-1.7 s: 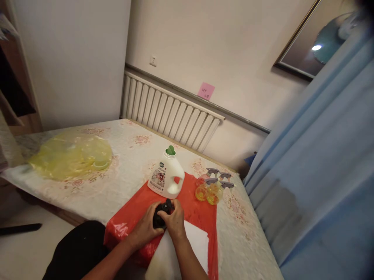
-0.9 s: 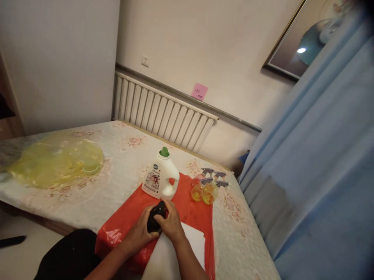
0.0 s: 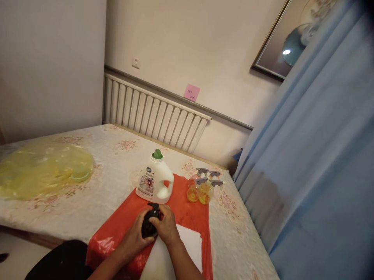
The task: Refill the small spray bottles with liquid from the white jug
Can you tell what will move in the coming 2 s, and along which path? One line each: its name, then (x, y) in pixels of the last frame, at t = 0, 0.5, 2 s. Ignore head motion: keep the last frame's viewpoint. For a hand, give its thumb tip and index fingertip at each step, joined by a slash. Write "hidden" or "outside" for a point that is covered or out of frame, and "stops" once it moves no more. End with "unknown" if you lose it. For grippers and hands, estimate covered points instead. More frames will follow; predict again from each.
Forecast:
right hand: (153, 218)/(151, 209) (153, 218)/(151, 211) (169, 247)/(172, 229)

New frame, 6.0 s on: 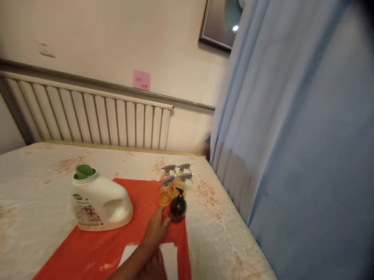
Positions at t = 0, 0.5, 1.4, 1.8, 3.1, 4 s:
left hand: (167, 218)/(166, 207) (135, 253)/(137, 245) (129, 268)/(128, 248) (129, 267)/(123, 243) (129, 270)/(127, 244) (129, 270)/(126, 245)
right hand: outside/(134, 254) outside/(135, 255) (153, 266)/(150, 248) (162, 266)/(165, 234) stops

